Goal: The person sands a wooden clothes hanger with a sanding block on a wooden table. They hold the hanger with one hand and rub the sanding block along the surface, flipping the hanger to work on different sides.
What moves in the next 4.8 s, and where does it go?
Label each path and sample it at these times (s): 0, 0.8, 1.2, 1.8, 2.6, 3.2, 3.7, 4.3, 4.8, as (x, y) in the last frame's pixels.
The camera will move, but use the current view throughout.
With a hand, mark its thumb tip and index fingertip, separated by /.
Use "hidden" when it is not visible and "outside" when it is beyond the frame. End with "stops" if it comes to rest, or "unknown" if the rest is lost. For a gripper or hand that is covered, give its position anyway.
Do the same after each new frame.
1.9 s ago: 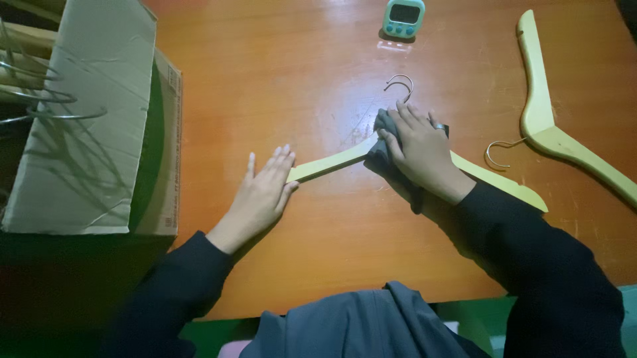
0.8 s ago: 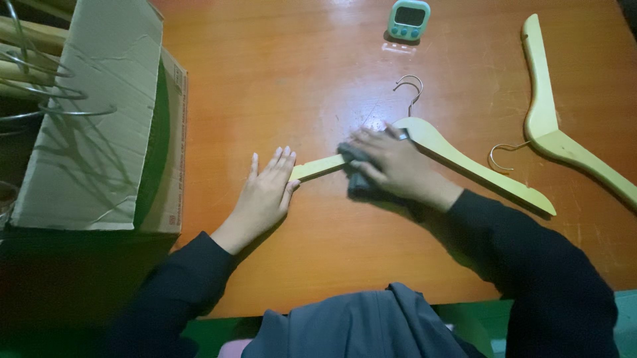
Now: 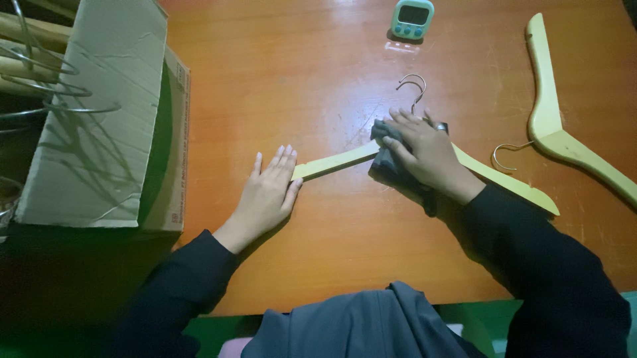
pale wooden hanger with metal hook: (414, 130) (414, 130) (413, 131) (340, 132) (327, 136) (312, 135) stops
dark grey folded sanding cloth: (406, 160) (417, 159) (394, 161) (402, 164) (378, 167) (383, 158) (385, 165) (391, 162) (419, 150)
left hand: (299, 183)/(293, 154) (311, 166)/(307, 147) (357, 171)/(348, 140) (295, 184)/(281, 159) (311, 166)/(299, 134) (302, 171)/(291, 138) (307, 165)/(307, 132) (316, 152)/(310, 120) (316, 150)/(307, 122)
right hand: (385, 141)/(379, 121) (401, 139)/(403, 113) (373, 153)/(370, 127) (384, 147)/(389, 121) (356, 165)/(347, 136) (359, 160)/(353, 128) (365, 159)/(360, 131) (371, 153)/(367, 124) (402, 131)/(403, 105)

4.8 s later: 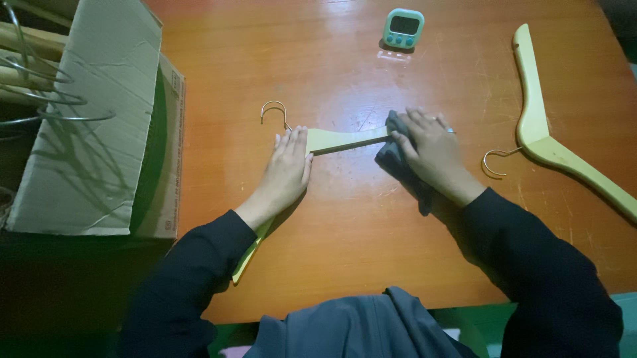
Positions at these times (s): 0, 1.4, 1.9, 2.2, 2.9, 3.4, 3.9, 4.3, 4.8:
pale wooden hanger with metal hook: (303, 142) (289, 150) (290, 149) (290, 148) (290, 149) (290, 149) (301, 151) (329, 163) (335, 158)
dark grey folded sanding cloth: (411, 155) (408, 156) (389, 161) (415, 152) (400, 158) (412, 155) (370, 168) (384, 188) (363, 184)
left hand: (309, 156)/(301, 129) (299, 165)/(291, 136) (300, 166)/(290, 136) (300, 165)/(291, 136) (296, 171)/(319, 144) (300, 165)/(295, 136) (309, 169)/(305, 139) (332, 186)/(325, 148) (321, 193)/(309, 156)
right hand: (394, 137)/(395, 112) (393, 136)/(400, 112) (370, 149)/(367, 125) (396, 135)/(401, 112) (379, 143)/(381, 119) (393, 136)/(399, 114) (350, 160)/(339, 138) (373, 171)/(360, 152) (347, 169)/(336, 166)

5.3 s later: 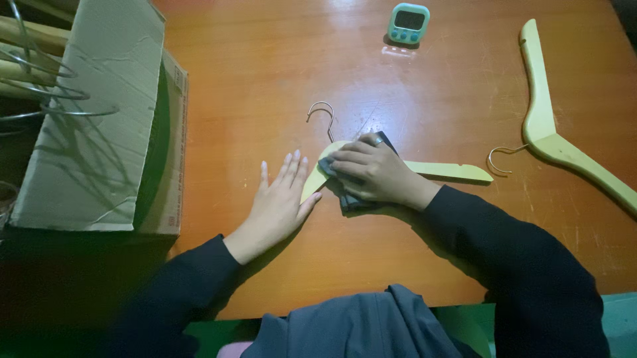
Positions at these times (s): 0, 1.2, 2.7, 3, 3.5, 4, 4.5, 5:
pale wooden hanger with metal hook: (338, 154) (345, 132) (346, 137) (347, 139) (343, 163) (350, 184) (351, 213) (352, 213)
dark grey folded sanding cloth: (364, 175) (376, 156) (372, 146) (401, 157) (365, 176) (421, 169) (391, 198) (383, 209)
left hand: (317, 196)/(302, 159) (308, 178)/(301, 151) (299, 168)/(300, 142) (309, 163)/(309, 142) (304, 177)/(315, 159) (315, 191)/(317, 170) (312, 211)/(324, 178) (321, 214)/(328, 182)
right hand: (337, 181)/(330, 160) (355, 144)/(356, 128) (377, 124)/(376, 119) (400, 136)/(394, 124) (371, 153)/(357, 141) (418, 152)/(417, 148) (380, 191)/(370, 172) (360, 206)/(349, 182)

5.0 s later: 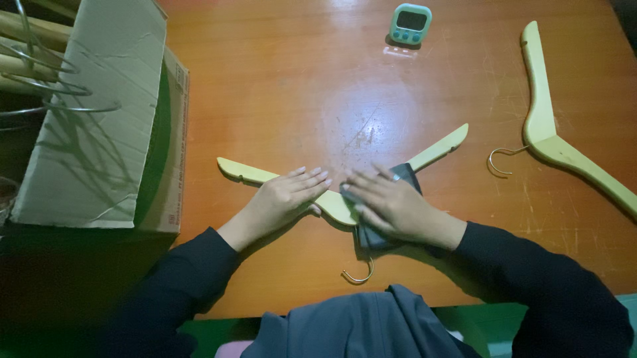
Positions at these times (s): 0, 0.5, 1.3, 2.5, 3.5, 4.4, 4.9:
pale wooden hanger with metal hook: (353, 212) (360, 202) (361, 199) (345, 199) stops
dark grey folded sanding cloth: (384, 208) (384, 202) (383, 203) (402, 167) (385, 177) (381, 202) (402, 178)
left hand: (322, 212)/(329, 180) (327, 202)/(328, 174) (342, 202)/(340, 170) (325, 196)/(328, 179) (323, 191)/(325, 171) (322, 188)/(320, 164) (321, 188)/(319, 165)
right hand: (361, 205)/(350, 181) (358, 210)/(353, 171) (361, 205)/(348, 171) (369, 186)/(373, 150) (368, 191)/(354, 161) (364, 205)/(360, 171) (378, 183)/(376, 147)

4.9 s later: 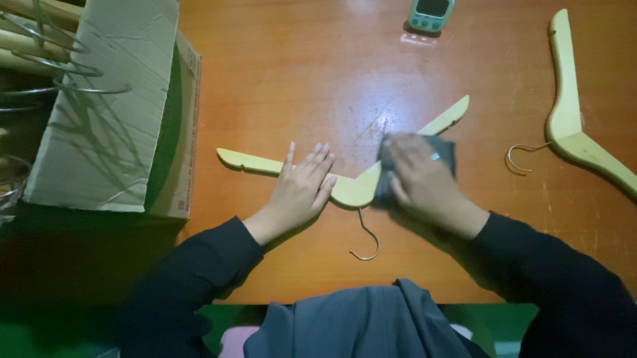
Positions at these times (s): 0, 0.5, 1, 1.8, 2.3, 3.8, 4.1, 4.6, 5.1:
dark grey folded sanding cloth: (415, 172) (418, 162) (392, 183) (377, 206) (397, 184) (404, 177) (388, 201) (419, 162) (384, 206)
right hand: (390, 176)/(389, 140) (384, 175)/(389, 127) (366, 199)/(357, 166) (370, 212)/(349, 182) (389, 187)/(368, 158) (380, 181)/(365, 155) (366, 211)/(347, 184) (395, 162)/(383, 136) (371, 220)/(347, 193)

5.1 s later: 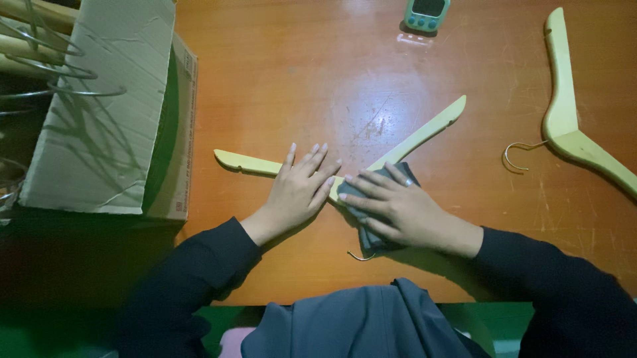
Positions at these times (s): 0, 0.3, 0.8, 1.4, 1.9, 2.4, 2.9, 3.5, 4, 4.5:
pale wooden hanger with metal hook: (352, 193) (353, 192) (354, 192) (353, 190) (352, 190) (346, 192) (343, 194) (339, 196) (339, 196) (331, 196)
dark grey folded sanding cloth: (381, 206) (411, 169) (387, 197) (388, 196) (418, 164) (388, 195) (387, 198) (418, 168) (398, 185) (393, 191)
left hand: (330, 182)/(338, 161) (334, 189)/(343, 171) (329, 185)/(342, 170) (321, 185)/(338, 170) (322, 186)/(335, 174) (324, 185)/(331, 174) (326, 183)/(328, 176) (322, 182)/(323, 178) (330, 188)/(335, 182) (327, 187)/(326, 181)
right hand: (368, 220)/(344, 193) (387, 173)/(373, 145) (370, 215)/(347, 187) (368, 209)/(346, 182) (392, 163)/(381, 135) (369, 204)/(350, 178) (368, 211)/(347, 184) (389, 168)/(382, 139) (371, 188)/(359, 158) (369, 199)/(354, 170)

